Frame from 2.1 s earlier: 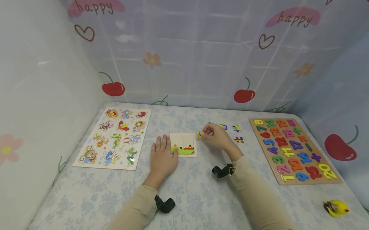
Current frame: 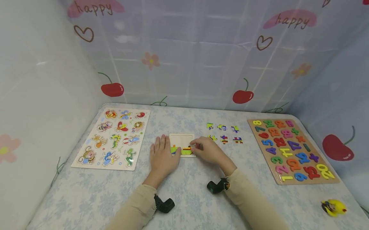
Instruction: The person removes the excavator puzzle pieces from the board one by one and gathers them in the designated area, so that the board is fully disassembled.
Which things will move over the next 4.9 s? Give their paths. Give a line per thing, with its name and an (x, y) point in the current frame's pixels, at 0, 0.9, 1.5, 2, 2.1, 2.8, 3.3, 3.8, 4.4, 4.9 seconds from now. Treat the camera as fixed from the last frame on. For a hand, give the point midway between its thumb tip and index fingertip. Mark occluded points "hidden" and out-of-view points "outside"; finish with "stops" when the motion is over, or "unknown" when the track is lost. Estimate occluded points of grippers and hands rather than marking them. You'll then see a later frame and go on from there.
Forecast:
green, red and yellow corner puzzle piece: (188, 151) (188, 150) (208, 150) (233, 155) (235, 156) (242, 155) stops
right hand: (192, 148) (191, 148) (209, 148) (234, 152) (236, 153) (243, 153) (244, 153) (242, 152) (217, 148) (190, 149)

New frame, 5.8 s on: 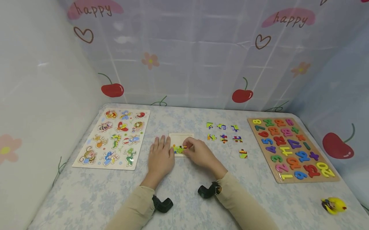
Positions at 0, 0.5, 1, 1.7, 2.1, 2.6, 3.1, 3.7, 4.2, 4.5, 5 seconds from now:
green puzzle piece with red marks: (180, 149) (204, 148) (225, 149) (226, 150) (226, 150) (226, 152) (226, 154) stops
right hand: (185, 149) (207, 146) (228, 148) (230, 149) (230, 150) (229, 151) (228, 151) (213, 146) (190, 145) (179, 148) (177, 150)

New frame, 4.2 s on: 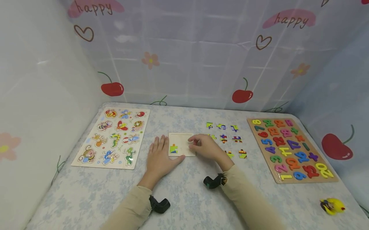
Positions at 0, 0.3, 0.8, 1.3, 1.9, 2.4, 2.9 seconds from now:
green and blue corner puzzle piece: (174, 149) (174, 149) (173, 149) (173, 148) (198, 145) (212, 148) hidden
right hand: (190, 145) (179, 147) (177, 150) (176, 148) (199, 145) (213, 147) unknown

